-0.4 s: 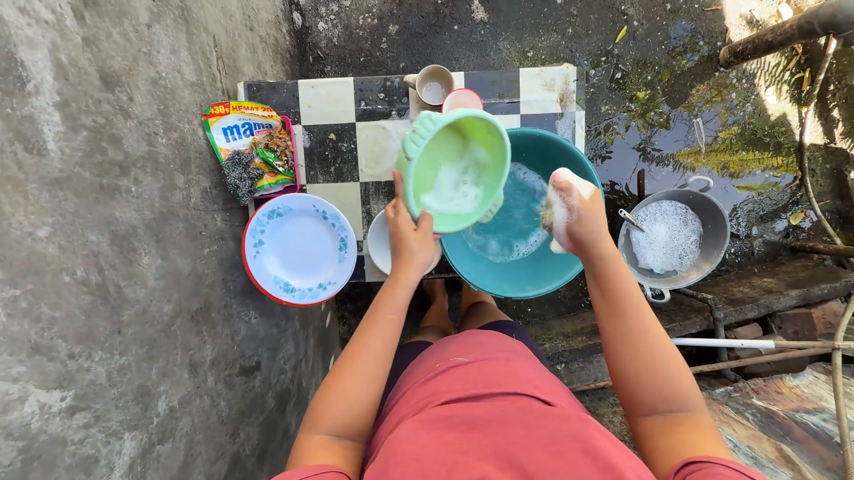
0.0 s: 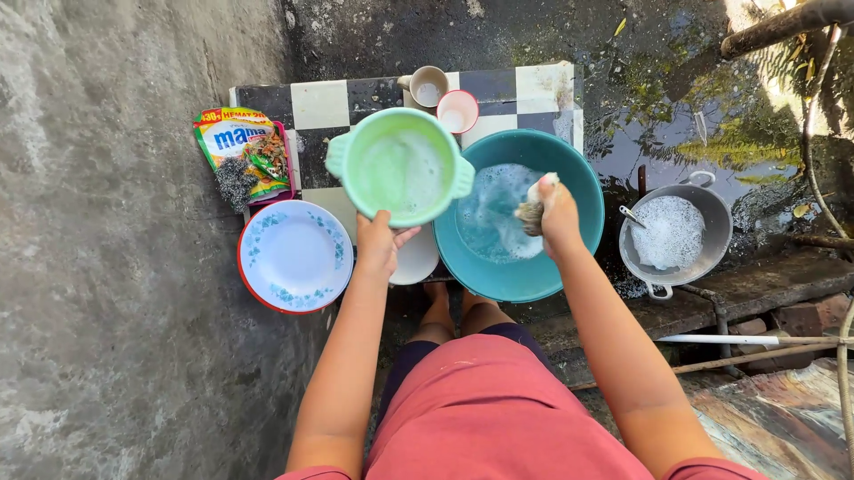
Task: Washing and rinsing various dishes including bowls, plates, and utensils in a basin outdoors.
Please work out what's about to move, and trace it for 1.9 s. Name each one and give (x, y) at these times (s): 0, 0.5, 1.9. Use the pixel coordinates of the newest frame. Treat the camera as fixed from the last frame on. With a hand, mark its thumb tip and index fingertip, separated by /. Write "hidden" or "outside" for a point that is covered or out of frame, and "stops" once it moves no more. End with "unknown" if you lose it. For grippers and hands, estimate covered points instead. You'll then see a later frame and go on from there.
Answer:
light green plastic bowl with handles: (399, 167) (377, 152) (395, 139)
soapy dish sponge: (532, 209) (522, 218) (472, 188)
left hand: (387, 210)/(380, 196) (379, 186)/(378, 187) (449, 196)/(434, 171)
right hand: (548, 177)/(536, 186) (528, 220)/(526, 207) (475, 209)/(468, 200)

